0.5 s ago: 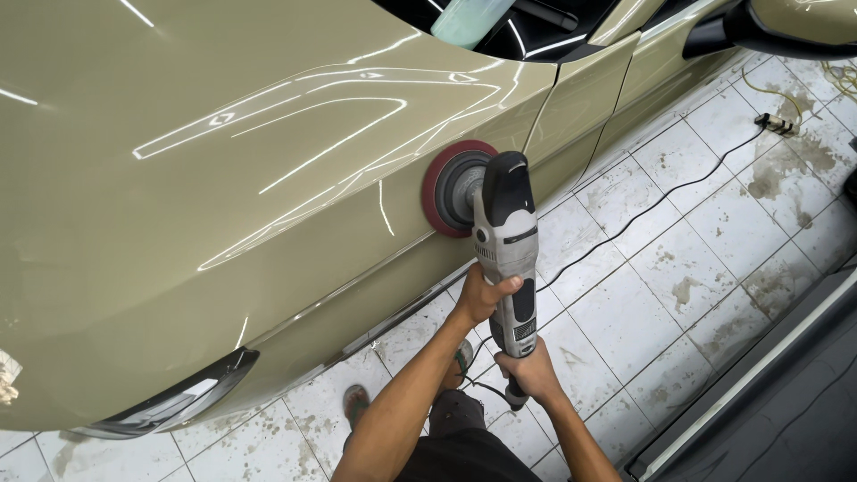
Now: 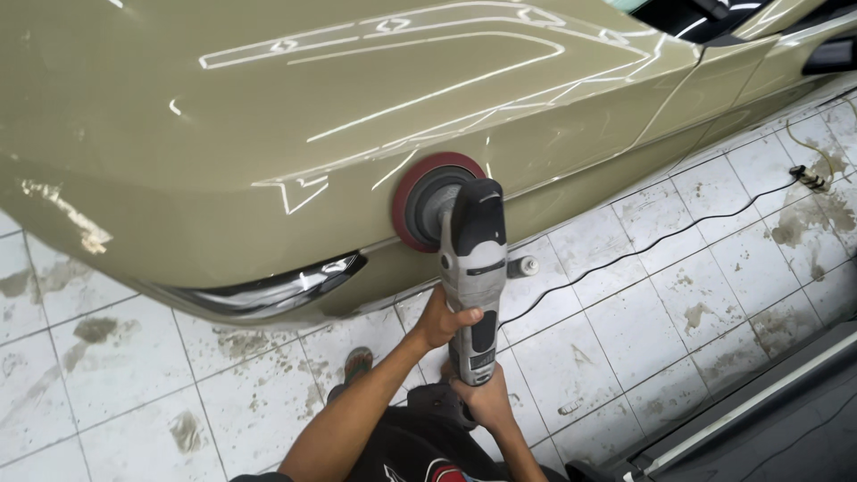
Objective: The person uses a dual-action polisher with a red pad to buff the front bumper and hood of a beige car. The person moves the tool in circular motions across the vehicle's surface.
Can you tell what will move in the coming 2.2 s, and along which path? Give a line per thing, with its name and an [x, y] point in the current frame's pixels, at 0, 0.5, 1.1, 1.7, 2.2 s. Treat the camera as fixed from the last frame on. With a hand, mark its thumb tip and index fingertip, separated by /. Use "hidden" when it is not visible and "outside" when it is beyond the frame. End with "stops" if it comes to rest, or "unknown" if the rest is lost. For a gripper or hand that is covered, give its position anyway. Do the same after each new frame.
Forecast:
gray dual-action polisher with red pad: [473, 265] [287, 331] [498, 263] [416, 289] [293, 330]
left hand: [483, 318]/[489, 293] [312, 390]/[340, 345] [507, 317]/[510, 302] [421, 351]/[432, 320] [309, 392]/[346, 349]
right hand: [455, 389]/[450, 378] [359, 439]/[371, 411] [475, 384]/[485, 385] [399, 406]/[412, 399] [360, 442]/[368, 407]

